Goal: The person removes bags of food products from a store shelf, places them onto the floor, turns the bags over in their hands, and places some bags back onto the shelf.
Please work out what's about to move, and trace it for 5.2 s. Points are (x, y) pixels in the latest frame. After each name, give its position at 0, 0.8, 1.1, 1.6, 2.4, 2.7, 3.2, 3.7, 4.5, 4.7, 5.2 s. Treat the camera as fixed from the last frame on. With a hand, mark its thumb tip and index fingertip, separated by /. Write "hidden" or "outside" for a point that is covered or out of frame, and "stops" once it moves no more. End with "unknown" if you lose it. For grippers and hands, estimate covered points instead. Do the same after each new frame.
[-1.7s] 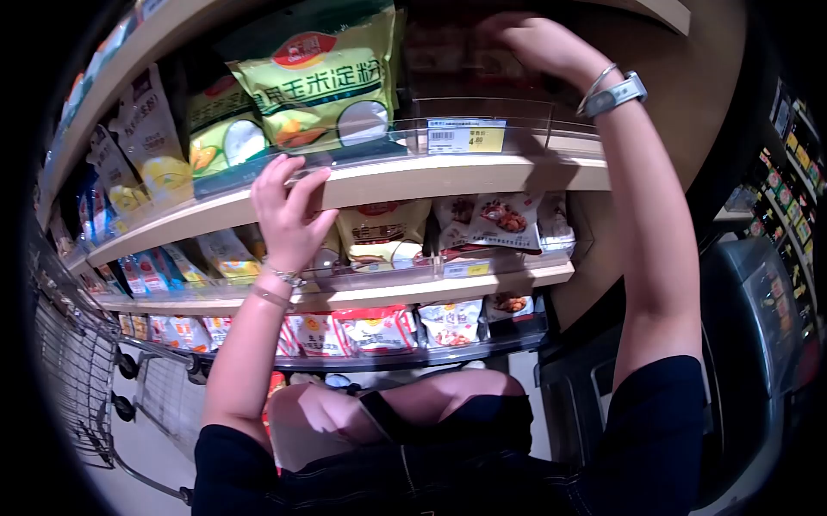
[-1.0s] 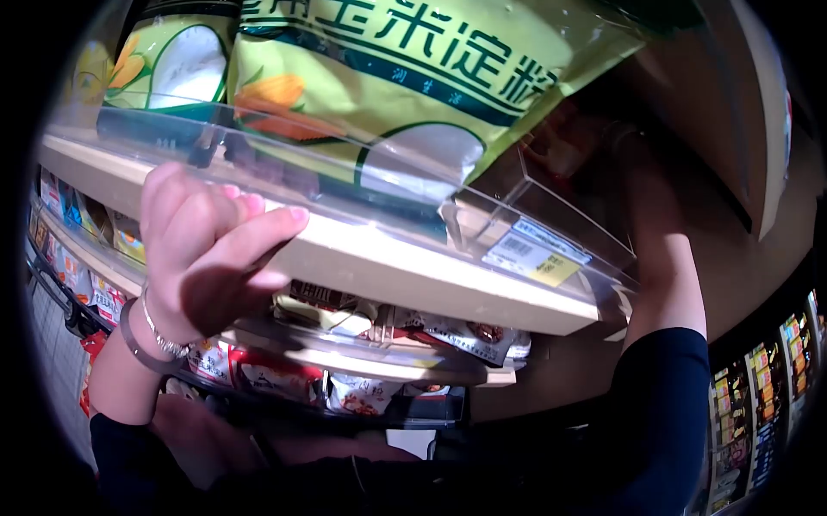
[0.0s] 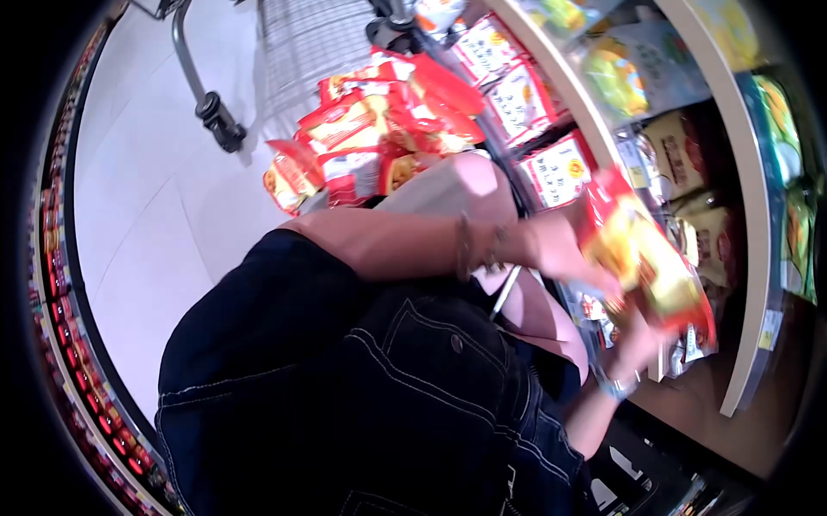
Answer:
red and yellow starch bag: (642, 262) (362, 149) (370, 140) hidden hidden hidden hidden hidden hidden hidden hidden
pair of red and yellow starch bags: hidden hidden hidden (784, 262) (784, 262) (784, 262) (784, 262) (785, 261) (784, 271) (786, 264) (781, 284)
left hand: (613, 294)/(628, 236) (353, 154)/(319, 114) (350, 162)/(326, 122) (762, 327)/(776, 339) (804, 274)/(804, 265) (804, 252)/(803, 245) (799, 248)/(796, 243) (801, 243)/(797, 241) (808, 256)/(808, 252) (807, 242)/(804, 233) (794, 319)/(796, 312)
right hand: (641, 289)/(664, 278) (491, 198)/(507, 162) (610, 346)/(634, 340) (464, 422)/(469, 424) (529, 366)/(540, 366) (546, 349)/(556, 350) (540, 350)/(547, 354) (570, 330)/(568, 324) stops

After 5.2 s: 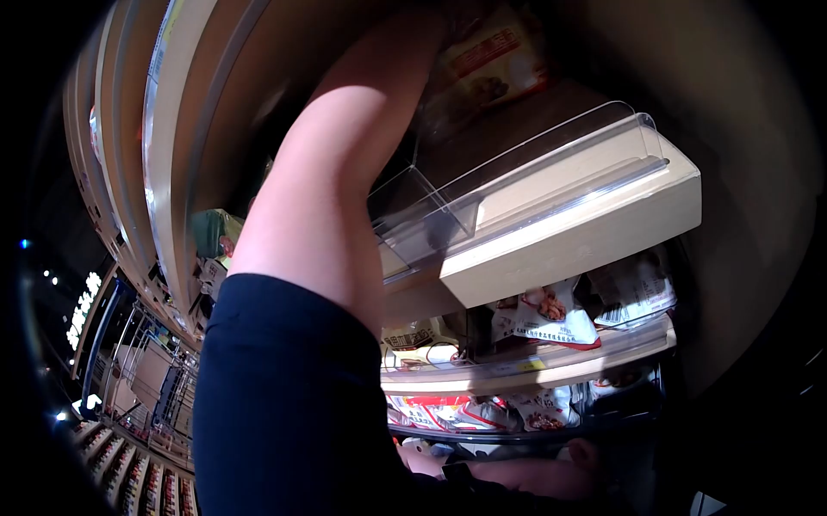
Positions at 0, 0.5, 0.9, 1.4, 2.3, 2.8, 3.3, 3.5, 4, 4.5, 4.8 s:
pair of red and yellow starch bags: (485, 71) (504, 70) (492, 20) (505, 21) (521, 46) (124, 209) (249, 491) (264, 501) (337, 503) (319, 501) hidden
left hand: (497, 4)/(495, 3) (556, 21)/(549, 22) (592, 20)/(581, 21) (628, 19)/(615, 20) outside (136, 201)/(92, 211) (259, 487)/(255, 484) (268, 495)/(267, 491) (335, 494)/(331, 485) (313, 484)/(302, 471) (276, 427)/(255, 416)
right hand: (569, 448)/(567, 446) (568, 448)/(566, 447) (572, 445)/(567, 446) (572, 443)/(566, 443) (572, 440)/(570, 439) (604, 463)/(602, 458) (591, 464)/(591, 456) (541, 464)/(543, 452) (498, 489)/(503, 475) (456, 508)/(458, 488) (420, 392)/(341, 353)

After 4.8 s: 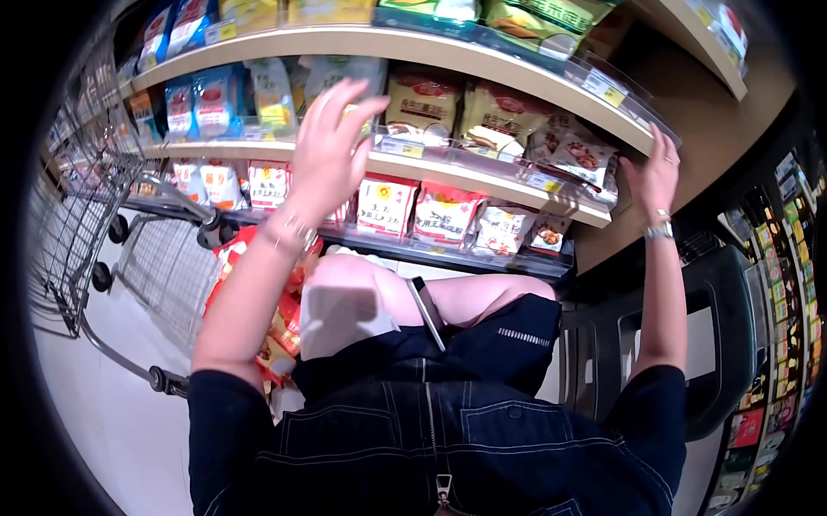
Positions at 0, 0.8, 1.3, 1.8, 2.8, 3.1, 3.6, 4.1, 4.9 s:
red and yellow starch bag: hidden hidden (594, 40) (563, 79) (388, 308) (307, 327) (257, 316) stops
left hand: (348, 148)/(356, 111) (429, 62)/(437, 39) (416, 61)/(434, 36) (411, 63)/(424, 36) (421, 345)/(420, 299) (280, 323)/(272, 312) (228, 309)/(219, 306) (225, 309)/(201, 316) (224, 316)/(214, 319)
right hand: (629, 157)/(649, 129) (621, 135)/(632, 124) (642, 54)/(641, 46) (593, 44)/(592, 43) (420, 341)/(409, 307) (542, 143)/(543, 114) (618, 68)/(625, 87) (660, 102)/(666, 120) (687, 118)/(688, 123)

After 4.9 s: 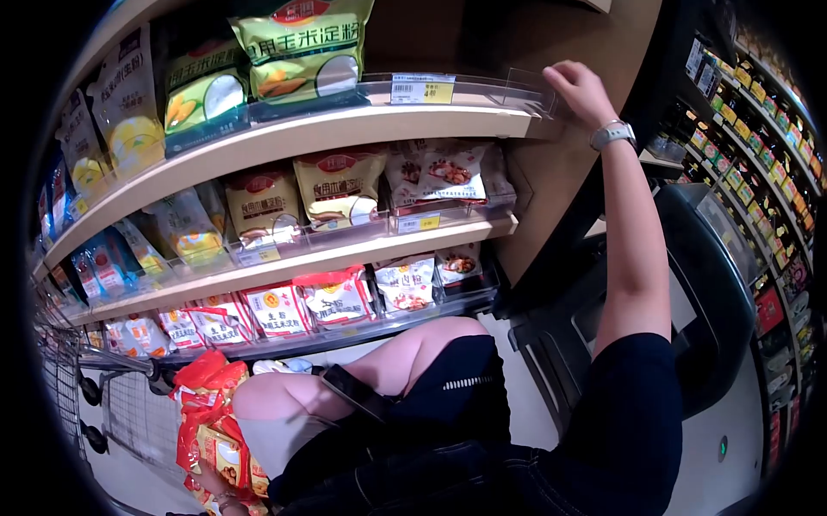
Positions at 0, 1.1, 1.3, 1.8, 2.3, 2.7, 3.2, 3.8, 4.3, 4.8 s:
red and yellow starch bag: (220, 451) (214, 422) (213, 416) (214, 413) (213, 418) (189, 432) (279, 424) (271, 423) (276, 429) (285, 429)
left hand: (196, 456)/(191, 459) (206, 435)/(205, 434) (211, 430)/(209, 429) (215, 435)/(207, 432) (212, 437)/(217, 435) (203, 440)/(199, 438) (268, 440)/(249, 414) (229, 423)/(215, 413) (256, 449)/(259, 433) (267, 452)/(274, 438)
right hand: (548, 67)/(554, 72) (541, 382)/(527, 370) (443, 438)/(399, 434) (432, 441)/(396, 434) (358, 401)/(333, 390) (337, 435)/(317, 417) (311, 420)/(302, 414) (318, 413)/(318, 414) (291, 389)/(288, 398) (284, 391)/(278, 397)

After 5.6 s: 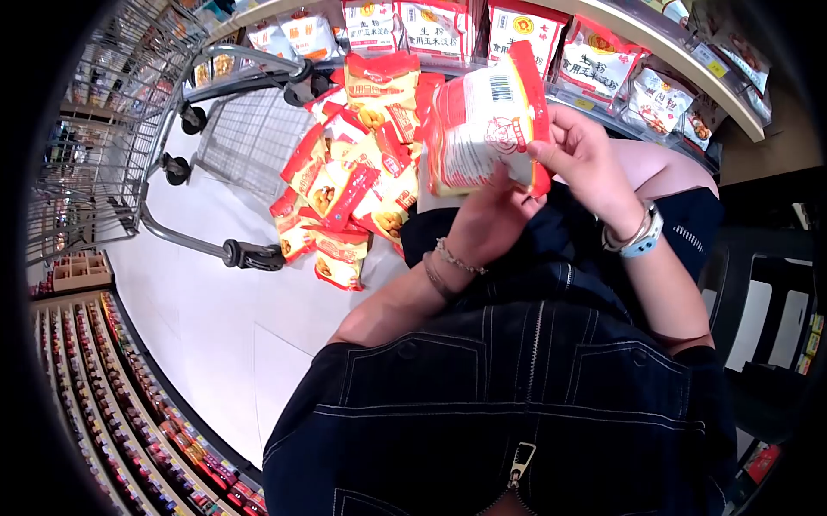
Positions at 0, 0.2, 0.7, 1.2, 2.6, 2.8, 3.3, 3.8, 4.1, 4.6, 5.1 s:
red and yellow starch bag: (485, 126) (503, 126) (539, 116) (486, 159) (450, 169) (454, 165) (465, 165) (471, 164) (465, 166) (471, 160) (461, 164)
left hand: (497, 162)/(525, 149) (561, 237)/(582, 218) (518, 93)/(503, 64) (473, 149)/(462, 128) (407, 132)/(407, 127) (404, 129)/(407, 130) (413, 133)/(411, 145) (412, 134)/(411, 127) (408, 141)/(408, 140) (412, 146)/(415, 158) (403, 153)/(407, 160)
right hand: (530, 143)/(517, 118) (555, 120)/(535, 98) (578, 82)/(552, 58) (502, 92)/(491, 78) unknown

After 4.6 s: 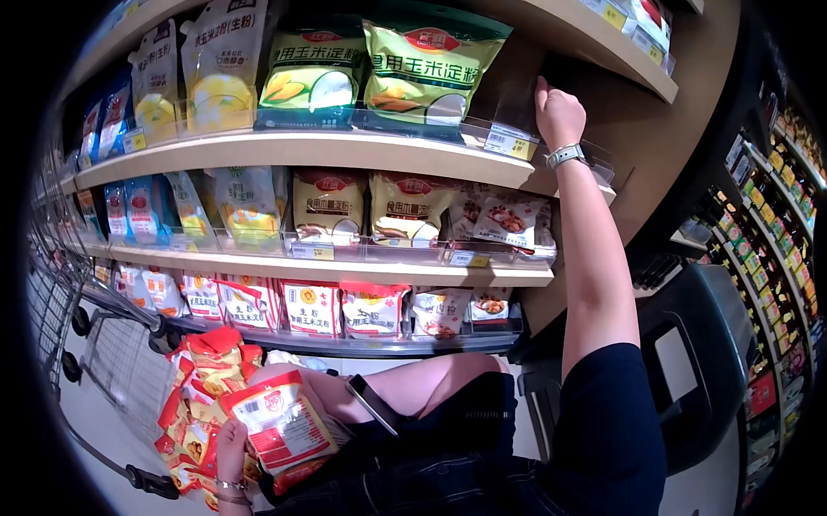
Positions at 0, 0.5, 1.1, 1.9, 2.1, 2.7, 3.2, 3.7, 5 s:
clear plastic shelf divider: (519, 103) (558, 148) (554, 147) (553, 139) (552, 136) (550, 143) (549, 146) (544, 146) (551, 147)
left hand: (241, 424)/(246, 431) (237, 427)/(242, 430) (245, 431)/(251, 427) (242, 421)/(246, 413) stops
right hand: (538, 82)/(545, 105) (543, 113)/(544, 133) (522, 115)/(541, 136) (565, 126)/(568, 137) (564, 124)/(567, 136) (520, 110)/(517, 115) (552, 105)/(548, 105) (580, 128)/(578, 148) (532, 129)/(532, 128)

